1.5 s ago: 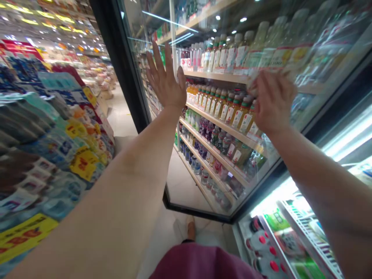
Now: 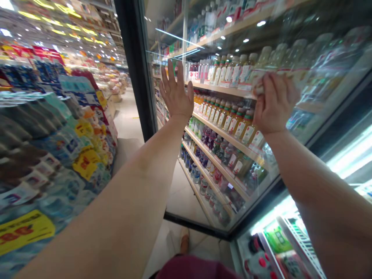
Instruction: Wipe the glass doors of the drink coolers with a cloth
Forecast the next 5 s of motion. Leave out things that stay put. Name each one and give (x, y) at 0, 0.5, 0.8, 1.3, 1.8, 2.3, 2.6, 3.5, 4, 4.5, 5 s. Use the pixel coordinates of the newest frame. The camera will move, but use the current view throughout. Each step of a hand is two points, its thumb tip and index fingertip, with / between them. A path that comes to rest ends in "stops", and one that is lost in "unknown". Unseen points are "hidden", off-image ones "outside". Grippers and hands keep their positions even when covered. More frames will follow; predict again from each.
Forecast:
white patterned cloth: (272, 82) (254, 96) (255, 95) (246, 97) (238, 92) (259, 65) (258, 68) (266, 65) (249, 85) (259, 74) (266, 71)
left hand: (193, 83)/(181, 65) (191, 87)/(182, 63) (191, 87)/(184, 61) (195, 89)/(182, 60) (203, 95)/(188, 67) (200, 97)/(183, 60) (202, 95)/(198, 66) (218, 82)/(228, 56) (218, 82)/(230, 56) (223, 77)/(225, 54) (224, 77)/(226, 53)
right hand: (256, 101)/(257, 79) (244, 113)/(241, 93) (245, 112)/(242, 91) (242, 109)/(232, 94) (238, 104)/(228, 89) (246, 88)/(237, 71) (246, 86)/(241, 66) (254, 88)/(259, 61) (242, 99)/(239, 76) (253, 89)/(256, 66) (258, 87)/(261, 63)

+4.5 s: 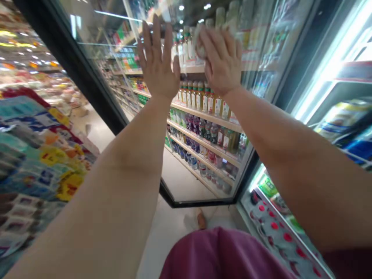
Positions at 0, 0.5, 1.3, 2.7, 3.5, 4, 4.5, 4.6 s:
white patterned cloth: (210, 40) (216, 34) (222, 40) (206, 60) (205, 66) (214, 55) outside (201, 25)
left hand: (175, 53)/(168, 24) (175, 52)/(169, 22) (183, 57)/(171, 24) (178, 58)/(174, 24) (180, 57)/(169, 24) (182, 60)/(174, 24) (174, 62)/(170, 28) (174, 63)/(173, 26)
right hand: (209, 60)/(205, 32) (212, 55)/(209, 27) (213, 60)/(209, 31) (205, 70)/(194, 47) (202, 80)/(192, 58) (209, 70)/(201, 43) (208, 31)/outside (199, 44)/(187, 12)

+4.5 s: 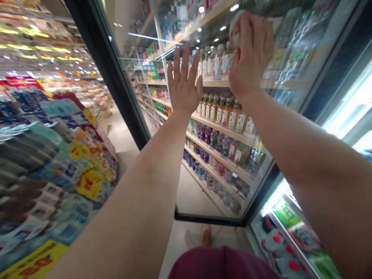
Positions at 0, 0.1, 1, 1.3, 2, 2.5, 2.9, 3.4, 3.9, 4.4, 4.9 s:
white patterned cloth: (249, 29) (228, 50) (237, 47) (222, 58) (189, 63) (198, 62) (193, 54) (205, 80) (183, 66) (173, 62) (202, 72)
left hand: (199, 80)/(199, 52) (199, 81)/(202, 51) (198, 77)/(202, 49) (204, 84)/(205, 58) (196, 87)/(195, 68) (198, 88)/(203, 67) (200, 83)/(202, 59) (203, 103)/(209, 85) (197, 94)/(196, 72) (196, 91)/(190, 66) (206, 100)/(207, 77)
right hand: (234, 55)/(231, 26) (224, 66)/(216, 40) (230, 68)/(228, 41) (222, 75)/(219, 61) (225, 72)/(232, 41) (221, 74)/(226, 46) (214, 80)/(224, 47) (214, 82)/(225, 51) (215, 83)/(223, 53) stops

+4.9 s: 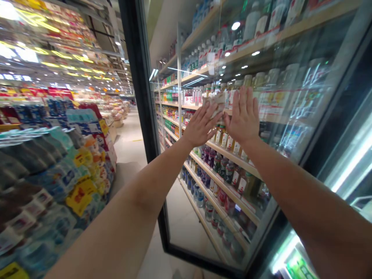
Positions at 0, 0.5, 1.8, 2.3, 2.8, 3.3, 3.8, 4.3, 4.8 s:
white patterned cloth: (214, 104) (196, 96) (214, 114) (193, 103) (201, 101) (205, 104) (195, 102) (197, 112) (206, 121)
left hand: (215, 127)/(218, 108) (207, 122)/(206, 102) (213, 131)/(217, 115) (206, 129)/(205, 111) (209, 127)/(209, 110) (210, 127)/(211, 111) (208, 128)/(206, 111) (207, 135)/(205, 120) (207, 140)/(209, 127)

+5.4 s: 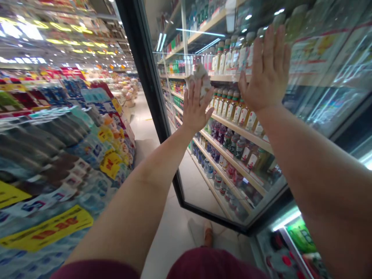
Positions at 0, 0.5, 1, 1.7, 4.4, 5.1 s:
white patterned cloth: (199, 82) (205, 49) (223, 50) (193, 46) (203, 66) (221, 69)
left hand: (214, 108)/(213, 88) (221, 80)/(221, 54) (224, 82)/(226, 57) (214, 72)/(211, 43) (209, 72)/(199, 55) (222, 97)/(225, 74)
right hand: (240, 75)/(256, 38) (243, 74)/(253, 41) (245, 74)/(250, 42) (245, 75)/(250, 42) (254, 70)/(254, 45) (247, 73)/(258, 44)

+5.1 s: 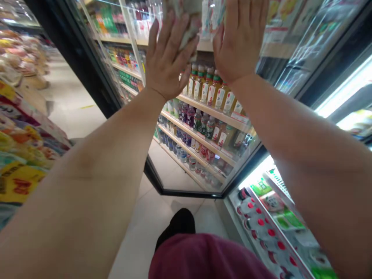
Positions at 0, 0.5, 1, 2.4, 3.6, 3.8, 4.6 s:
white patterned cloth: (185, 17) outside (176, 5) (155, 19) outside (197, 1) outside
left hand: (191, 66)/(191, 29) (172, 17)/outside (199, 67)/(190, 23) (194, 77)/(179, 44) (204, 57)/(197, 12) (207, 64)/(208, 26) outside
right hand: (221, 29)/outside (222, 19)/outside (223, 25)/outside (222, 23)/outside (233, 23)/outside (233, 20)/outside (232, 25)/outside

